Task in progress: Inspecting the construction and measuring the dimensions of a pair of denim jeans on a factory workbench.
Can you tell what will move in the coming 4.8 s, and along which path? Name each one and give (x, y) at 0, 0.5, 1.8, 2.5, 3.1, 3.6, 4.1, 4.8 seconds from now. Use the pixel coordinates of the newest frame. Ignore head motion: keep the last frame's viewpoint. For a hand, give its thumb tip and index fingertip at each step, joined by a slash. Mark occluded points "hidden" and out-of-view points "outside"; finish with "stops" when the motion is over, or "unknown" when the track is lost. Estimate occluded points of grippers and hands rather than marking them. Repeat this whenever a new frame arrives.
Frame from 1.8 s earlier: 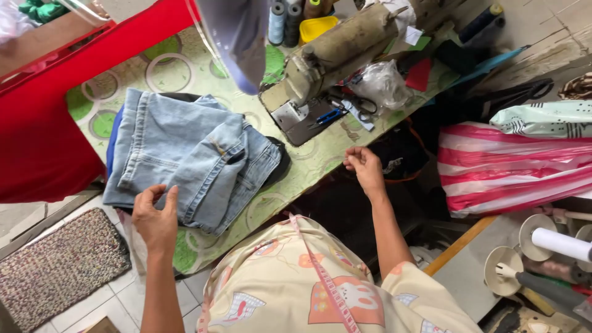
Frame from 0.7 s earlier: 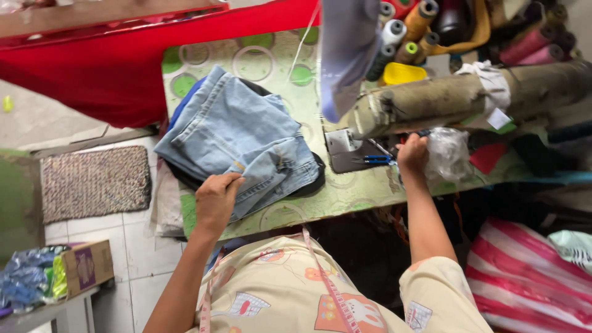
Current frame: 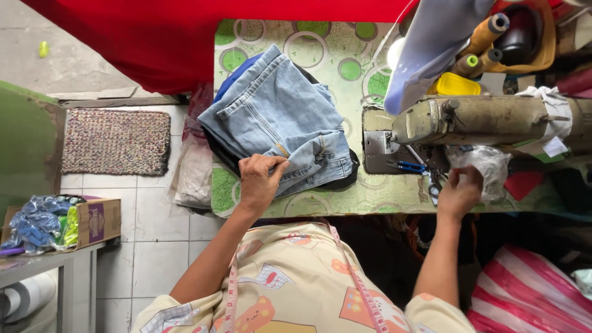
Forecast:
orange tailor's chalk: hidden (313, 170) (338, 166) (372, 170) (378, 167) stops
left hand: (288, 164)/(287, 165) (293, 173)/(292, 172) (288, 176)/(286, 165) (264, 171)/(263, 162) (288, 177)/(287, 175) (290, 177)/(290, 175) (296, 185)/(295, 181) (246, 150)/(245, 147)
right hand: (452, 171)/(457, 172) (302, 172)/(304, 163) (330, 166)/(331, 161) (364, 168)/(365, 160) (294, 178)/(292, 170) (297, 184)/(302, 177) (303, 181)/(310, 178) (468, 181)/(472, 179)

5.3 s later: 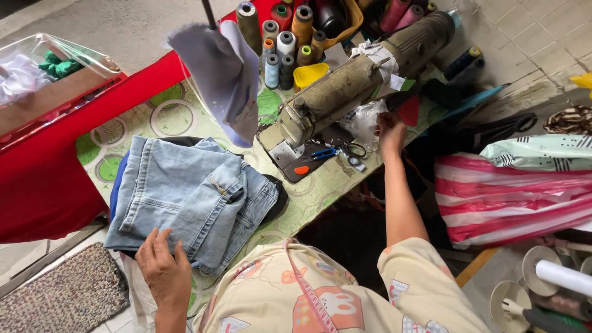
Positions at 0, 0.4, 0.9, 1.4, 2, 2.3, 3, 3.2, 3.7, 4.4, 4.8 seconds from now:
light blue denim jeans: (185, 199) (185, 199) (185, 199) (185, 199) (179, 193) (167, 189) (66, 197) outside (75, 190) outside outside
blue tote bag with black handles: (117, 183) (117, 183) (117, 183) (117, 183) (117, 183) (117, 183) (182, 196) (173, 201) (164, 244) (191, 208) (191, 209)
left hand: (177, 244)/(168, 232) (187, 242)/(179, 231) (218, 243)/(192, 224) (215, 242)/(200, 228) (240, 232)/(217, 196) (183, 220)/(171, 193) (74, 214)/(38, 203) (6, 195)/outside (117, 196)/(124, 171) (102, 229)/(112, 219) (164, 233)/(144, 219)
right hand: (381, 118)/(379, 116) (397, 119)/(393, 116) (396, 123)/(393, 117) (404, 126)/(399, 125) (330, 176)/(329, 171) (306, 197)/(303, 193) (257, 228)/(258, 229) (272, 227)/(270, 233) (238, 242)/(233, 246) (91, 175)/(90, 177) (100, 171)/(97, 174)

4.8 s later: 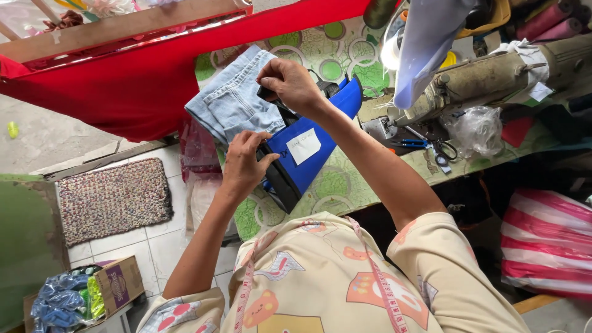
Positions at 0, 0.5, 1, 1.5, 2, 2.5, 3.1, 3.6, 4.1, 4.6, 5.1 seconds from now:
light blue denim jeans: (233, 102) (233, 102) (233, 102) (233, 102) (262, 104) (260, 98) (241, 68) (171, 46) (257, 130) (268, 136) (263, 135)
blue tote bag with black handles: (310, 143) (309, 144) (320, 145) (325, 163) (333, 165) (332, 165) (324, 158) (316, 99) (320, 77) (328, 78) (328, 78)
left hand: (278, 157)/(270, 137) (274, 156)/(266, 149) (305, 174)/(314, 177) (338, 204)/(342, 201) (270, 147)/(237, 114) (268, 148)/(270, 129) (209, 93)/(205, 75) (141, 87)/(132, 69) (277, 210)/(277, 171) (277, 179)/(274, 168) (279, 163)/(278, 165)
right hand: (261, 80)/(258, 82) (261, 85)/(259, 87) (324, 145)/(317, 149) (340, 171)/(344, 171) (403, 181)/(396, 175) (350, 205)/(363, 177) (331, 203)/(336, 173) (303, 145)/(314, 123) (341, 148)/(346, 130) (333, 185)/(331, 172) (319, 189)/(318, 178)

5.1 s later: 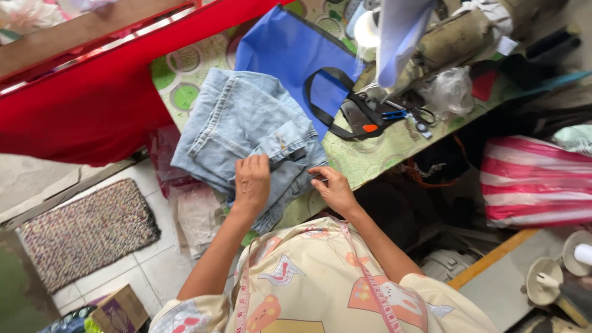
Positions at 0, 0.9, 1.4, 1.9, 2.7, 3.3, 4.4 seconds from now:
light blue denim jeans: (248, 141) (313, 152) (326, 153) (328, 152) (321, 149) (308, 149) (292, 162)
left hand: (265, 162)/(265, 165) (330, 209)/(335, 208) (318, 214)/(333, 207) (287, 200)/(290, 200) (323, 196)/(320, 197) (304, 196)/(296, 193) (296, 212)/(307, 209)
right hand: (311, 180)/(308, 170) (351, 182)/(347, 176) (334, 193)/(330, 187) (398, 162)/(397, 154) (385, 173)/(385, 173) (389, 183)/(384, 177) (362, 148)/(353, 153)

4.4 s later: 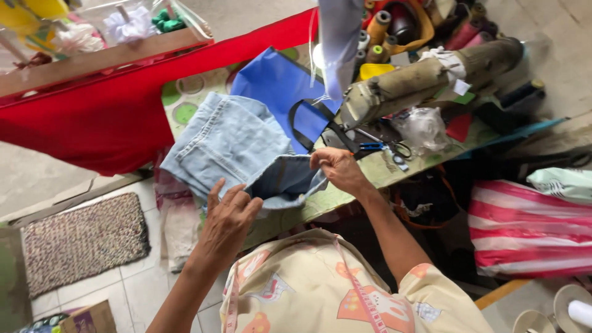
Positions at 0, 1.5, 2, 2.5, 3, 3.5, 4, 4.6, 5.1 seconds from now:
light blue denim jeans: (236, 153) (219, 143) (217, 143) (228, 144) (226, 149) (229, 151) (234, 160) stops
left hand: (249, 210)/(257, 206) (263, 179)/(258, 167) (265, 181)/(264, 173) (257, 172)/(262, 168) (244, 180)/(255, 173) (249, 195)/(263, 191) (276, 221)/(273, 195) (268, 220)/(257, 203) (257, 219)/(252, 213)
right hand: (323, 165)/(312, 168) (287, 156)/(288, 151) (296, 157)/(297, 158) (320, 185)/(314, 173) (317, 180)/(313, 176) (305, 194)/(305, 188) (316, 193)/(315, 188) (304, 186)/(303, 178) (312, 210)/(307, 204)

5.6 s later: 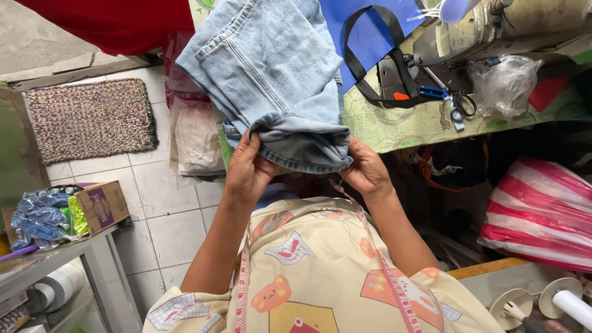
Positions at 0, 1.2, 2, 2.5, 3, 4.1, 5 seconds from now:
light blue denim jeans: (268, 79) (257, 63) (251, 51) (251, 47) (263, 48) (260, 41) (260, 41)
pink measuring tape: (387, 270) (387, 270) (387, 270) (387, 270) (387, 270) (300, 160) (326, 183)
left hand: (255, 133)/(261, 130) (231, 91)/(233, 89) (250, 85)/(243, 74) (270, 77)/(272, 68) (264, 72)/(270, 67) (289, 84)/(296, 78) (237, 138)/(248, 132)
right hand: (346, 137)/(336, 130) (328, 80)/(323, 71) (316, 82)/(323, 63) (317, 85)/(320, 66) (330, 125)/(330, 119) (301, 151)/(294, 145) (321, 176)/(319, 172)

